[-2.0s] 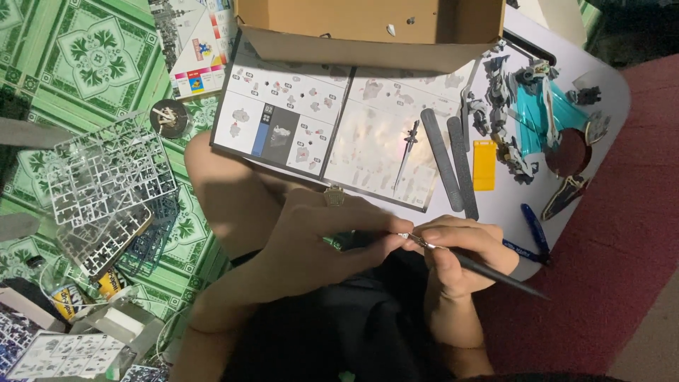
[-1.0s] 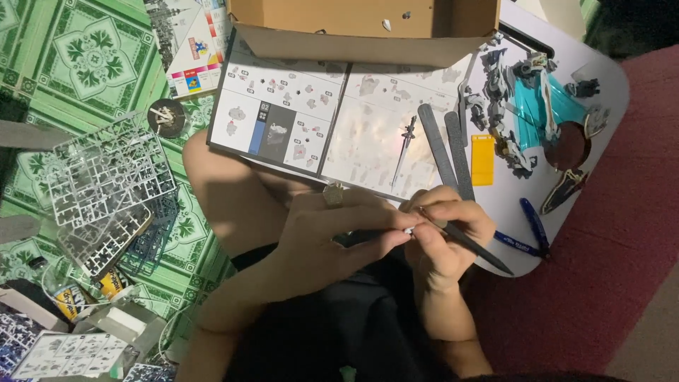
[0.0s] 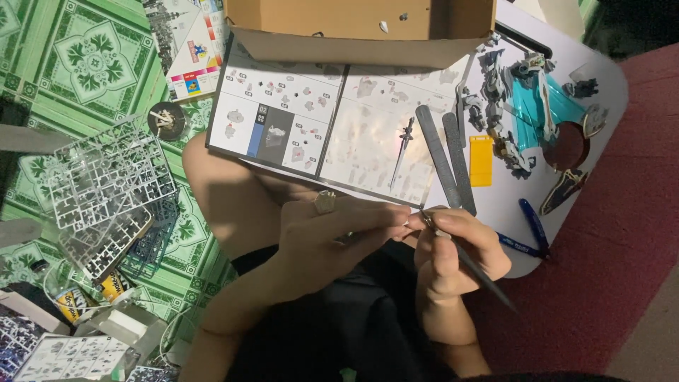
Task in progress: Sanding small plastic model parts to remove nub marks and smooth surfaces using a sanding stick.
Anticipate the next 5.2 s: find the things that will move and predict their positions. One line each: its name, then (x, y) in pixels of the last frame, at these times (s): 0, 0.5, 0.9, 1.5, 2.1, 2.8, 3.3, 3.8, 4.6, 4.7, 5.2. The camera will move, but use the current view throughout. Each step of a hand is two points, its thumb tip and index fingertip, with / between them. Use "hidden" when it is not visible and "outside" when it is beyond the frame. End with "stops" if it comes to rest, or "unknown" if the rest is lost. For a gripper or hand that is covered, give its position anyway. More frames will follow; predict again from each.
black hobby knife: (469, 261) (461, 269) (457, 275) (460, 276) (466, 269) (466, 263) (466, 265) (467, 268) (464, 270) (463, 270) (458, 273)
tiny white model part: (407, 223) (402, 223) (401, 220) (401, 225) (404, 238) (405, 222) (406, 223) (409, 234) (403, 235) (403, 235) (401, 229)
left hand: (394, 231)/(399, 212) (390, 234)/(394, 219) (391, 233)/(394, 214) (392, 240)/(394, 224) (396, 248)/(401, 231) (403, 232)/(400, 216) (398, 233)/(395, 218) (401, 236)/(401, 234) (398, 240)/(399, 233) (397, 240)/(400, 233) (403, 235)/(406, 220)
right hand: (441, 239)/(447, 222) (427, 243)/(433, 226) (421, 245)/(428, 226) (426, 258)/(431, 238) (437, 259)/(431, 238) (441, 251)/(431, 233) (439, 255)/(428, 236) (444, 257)/(438, 239) (436, 260)/(430, 240) (435, 256)/(429, 239) (425, 254)/(426, 237)

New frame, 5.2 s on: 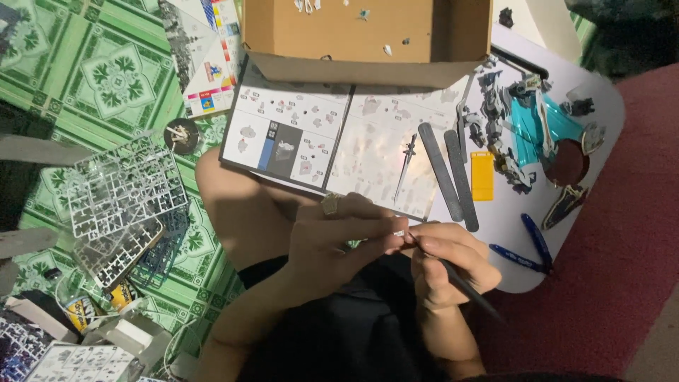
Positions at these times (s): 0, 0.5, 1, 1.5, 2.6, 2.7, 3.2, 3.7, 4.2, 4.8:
black hobby knife: (456, 278) (453, 277) (449, 275) (451, 272) (448, 267) (448, 267) (448, 266) (456, 264) (455, 272) (465, 270)
left hand: (403, 239)/(404, 225) (402, 240)/(404, 225) (398, 239)/(402, 224) (395, 242)/(398, 230) (394, 237)/(400, 225) (393, 235)/(399, 222) (392, 233)/(400, 221) (391, 235)/(391, 217) (396, 249)/(393, 231) (398, 251)/(397, 236)
right hand: (425, 259)/(425, 243) (412, 258)/(417, 246) (410, 256)/(416, 244) (411, 256)/(415, 244) (407, 249)/(410, 238) (407, 247)/(409, 236) (403, 243)/(406, 234) (426, 247)/(425, 236) (419, 252)/(426, 242) (431, 264)/(424, 251)

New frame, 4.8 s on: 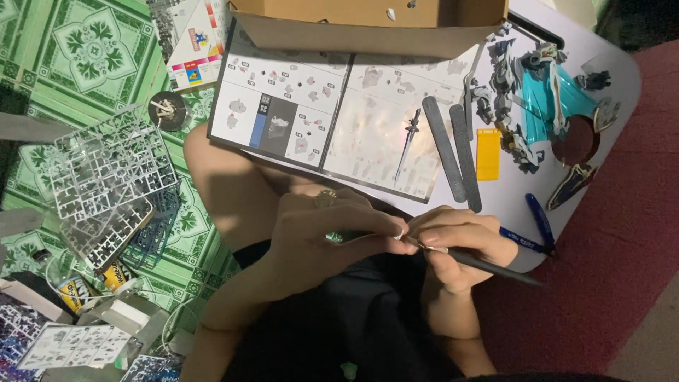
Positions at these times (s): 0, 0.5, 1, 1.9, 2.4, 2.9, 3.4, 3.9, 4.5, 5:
black hobby knife: (472, 261) (473, 257) (471, 257) (464, 255) (466, 257) (465, 256) (463, 260) (427, 240) (382, 147) (389, 139)
tiny white model part: (398, 236) (408, 228) (407, 227) (404, 226) (405, 225) (401, 226) (401, 219) (372, 224) (324, 205) (338, 194)
left hand: (402, 243)/(402, 229) (398, 234)/(401, 227) (394, 232)/(401, 226) (390, 236)/(395, 224) (392, 235)/(397, 220) (391, 236)/(396, 221) (400, 226)/(401, 209) (372, 227)/(370, 218) (331, 207)/(330, 198) (338, 201)/(339, 191)
right hand: (436, 255)/(428, 240) (436, 248)/(430, 234) (428, 243)/(426, 231) (425, 241)/(422, 226) (421, 240)/(421, 226) (431, 252)/(424, 230) (438, 247)/(430, 232) (378, 218)/(386, 204) (385, 130)/(376, 106) (375, 240)/(370, 238)

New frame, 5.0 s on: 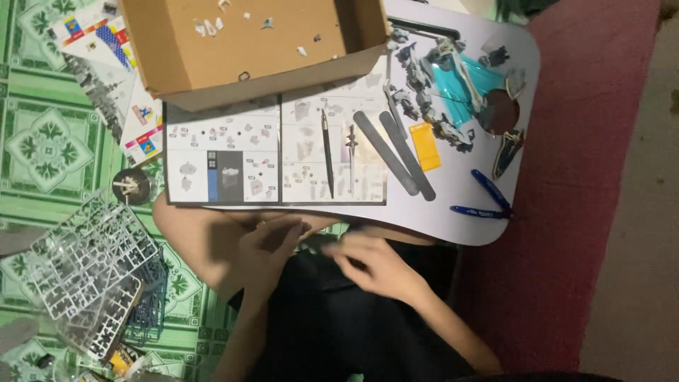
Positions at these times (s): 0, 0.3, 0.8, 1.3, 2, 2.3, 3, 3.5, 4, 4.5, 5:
tiny white model part: (294, 223) (300, 215) (310, 201) hidden hidden hidden hidden hidden hidden (346, 166) (346, 169)
miniature model sword: (352, 157) (352, 157) (352, 157) (352, 157) (352, 157) (352, 157) (348, 162) (359, 169) (371, 177) (356, 189) (363, 188)
left hand: (299, 228)/(298, 219) (303, 219)/(303, 210) (310, 211)/(308, 198) (286, 200)/(280, 189) (296, 196)/(294, 190) (301, 190)/(297, 185) (307, 177)/(310, 173) (305, 174)/(317, 168) (323, 174)/(330, 166) (341, 173)/(348, 166) (342, 181)/(348, 171)
right hand: (338, 256)/(334, 256) (408, 273)/(429, 282) (399, 285)/(409, 283) (397, 244)/(414, 247) (328, 215)/(331, 199) (325, 274)/(318, 256) (358, 159)/(363, 158) (339, 186)/(340, 174) (371, 171)/(369, 164) (353, 181)/(355, 168) (359, 182)/(360, 171)

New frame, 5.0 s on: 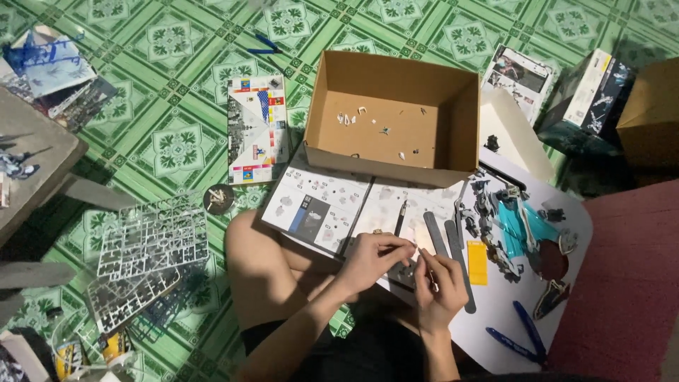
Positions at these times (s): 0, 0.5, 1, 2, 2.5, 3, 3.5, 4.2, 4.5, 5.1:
tiny white model part: (414, 247) (413, 246) (413, 245) (424, 262) (416, 267) (419, 264) (419, 261) (391, 237) (394, 232) (394, 232)
tiny grey model part: hidden hidden hidden hidden (430, 267) (419, 273) (420, 271) (413, 255) (393, 264) (380, 258)
miniature model sword: (426, 265) (434, 255) (436, 242) stops
left hand: (409, 255)/(414, 250) (400, 251)/(407, 244) (407, 251)/(413, 244) (419, 263)/(427, 255) (417, 272)/(421, 255) (411, 266)/(418, 257) (415, 266)/(421, 254) (393, 234)/(393, 233) (387, 258)/(391, 250) (377, 262)/(377, 255)
right hand: (420, 262)/(425, 253) (427, 258)/(432, 245) (413, 258)/(411, 253) (423, 267)/(422, 263) (435, 270)/(427, 265) (421, 277)/(423, 271) (418, 274)/(422, 269) (415, 257)/(417, 252) (395, 268)/(396, 263) (420, 242)/(409, 230)

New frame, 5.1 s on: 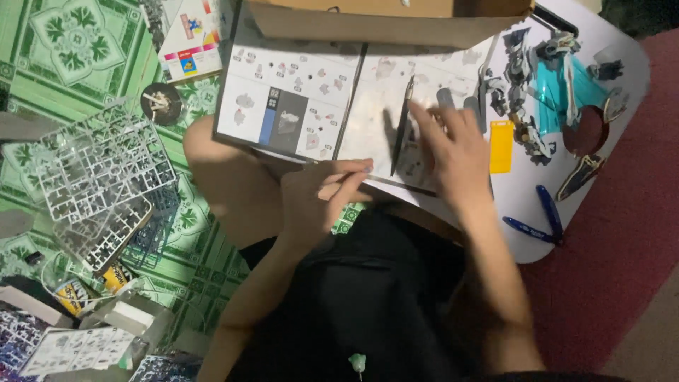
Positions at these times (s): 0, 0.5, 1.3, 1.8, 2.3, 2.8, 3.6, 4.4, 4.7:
black hobby knife: (401, 125) (423, 126) (486, 178) (466, 179) (483, 229) (485, 239) stops
tiny grey model part: (370, 169) (359, 191) hidden hidden (407, 190) (421, 197) (425, 200) stops
left hand: (367, 175)/(365, 166) (356, 191)/(353, 182) (368, 141)/(369, 135) (382, 150)/(382, 140) (411, 201)/(404, 189) (418, 204)/(416, 193) (424, 207)/(426, 192) (420, 210)/(424, 196) (419, 209)/(424, 197)
right hand: (424, 133)/(409, 119) (428, 123)/(424, 117) (451, 151)/(447, 142) (429, 160)/(427, 154) (442, 211)/(439, 203) (444, 218)/(437, 208) (447, 218)/(439, 211) (446, 221)/(434, 214) (446, 220)/(433, 214)

